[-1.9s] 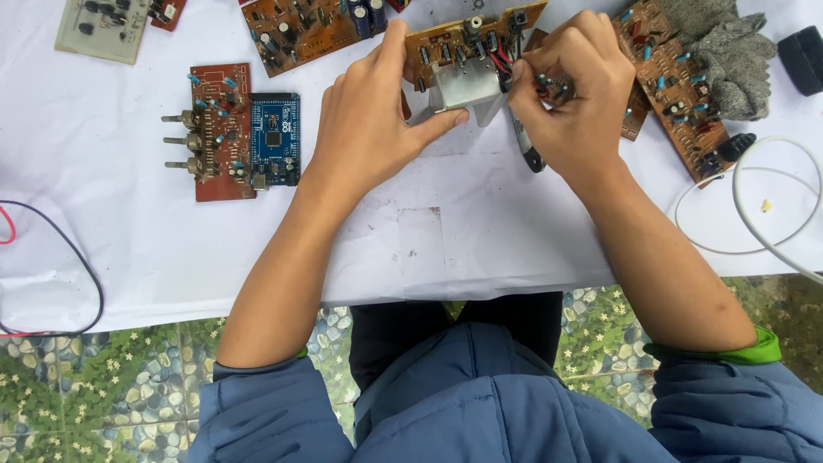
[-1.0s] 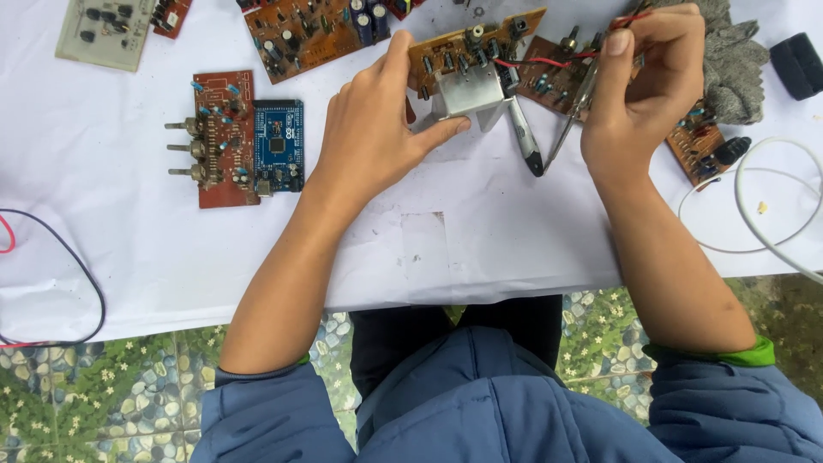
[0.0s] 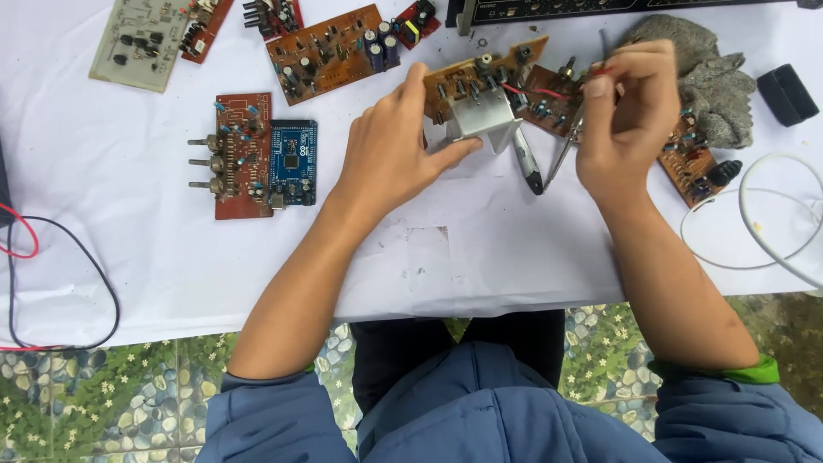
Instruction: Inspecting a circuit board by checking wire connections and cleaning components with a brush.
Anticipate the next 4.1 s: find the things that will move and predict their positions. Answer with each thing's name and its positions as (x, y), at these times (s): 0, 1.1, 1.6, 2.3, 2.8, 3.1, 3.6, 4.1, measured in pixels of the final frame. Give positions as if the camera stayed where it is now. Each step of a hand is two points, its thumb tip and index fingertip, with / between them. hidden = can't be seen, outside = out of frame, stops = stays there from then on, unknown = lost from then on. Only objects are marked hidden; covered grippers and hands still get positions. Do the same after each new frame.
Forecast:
brown circuit board with silver heatsink and red-black wires: (484, 94) (501, 100) (497, 100) (496, 102) stops
left hand: (480, 143)/(427, 75) (498, 154)/(459, 97) (495, 148)/(442, 95) (494, 151)/(441, 97) (495, 151)/(441, 102) stops
right hand: (605, 71)/(602, 79) (670, 44)/(658, 50) (611, 85)/(581, 67) (527, 105)/(535, 97) (529, 103)/(521, 95) (525, 105)/(522, 97) (523, 106)/(524, 101) (521, 109)/(528, 107)

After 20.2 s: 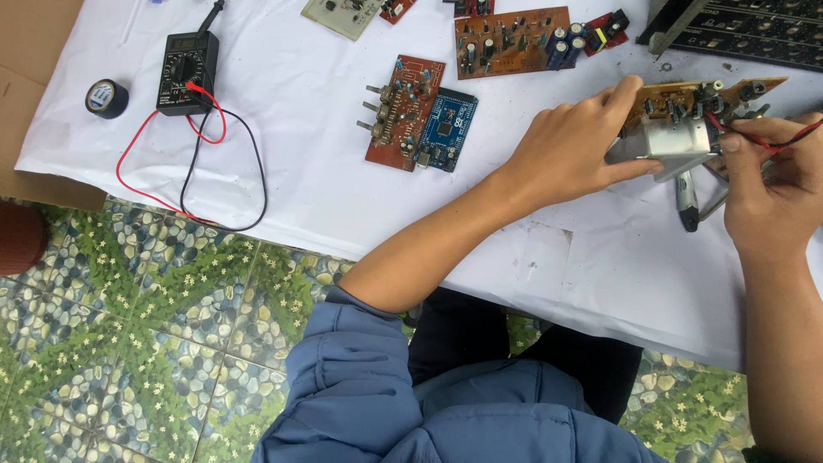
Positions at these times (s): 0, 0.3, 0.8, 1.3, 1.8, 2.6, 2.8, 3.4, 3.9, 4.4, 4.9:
right hand: (731, 132)/(741, 129) (732, 133)/(740, 130) (731, 133)/(740, 130) (731, 134)/(740, 130) (731, 134)/(742, 129) (731, 132)/(741, 129) (732, 132)/(741, 129) (729, 135)/(741, 130) (736, 135)/(744, 131) (747, 128)/(745, 134) (693, 151)/(693, 154)

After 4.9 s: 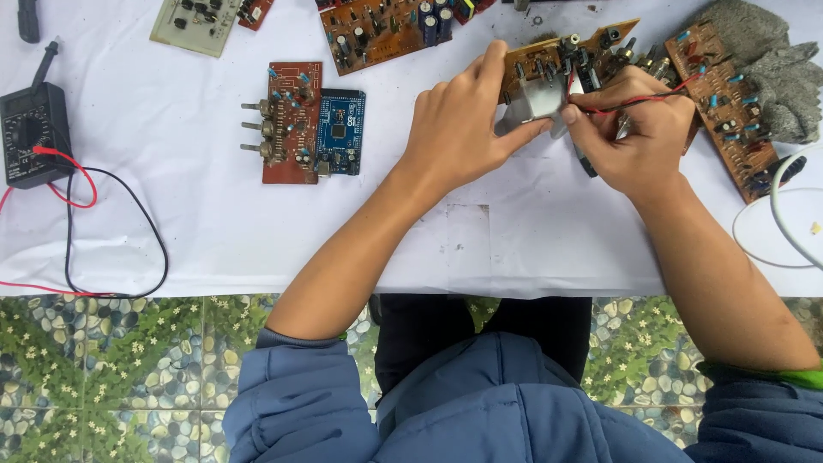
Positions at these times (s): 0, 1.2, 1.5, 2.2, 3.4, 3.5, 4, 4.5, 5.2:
right hand: (571, 101)/(572, 104) (633, 109)/(611, 104) (668, 85)/(656, 95) (770, 128)/(775, 36) (696, 59)/(709, 46) (701, 59)/(701, 46) (695, 55)/(677, 61) (693, 27)/(692, 44) (707, 24)/(697, 41)

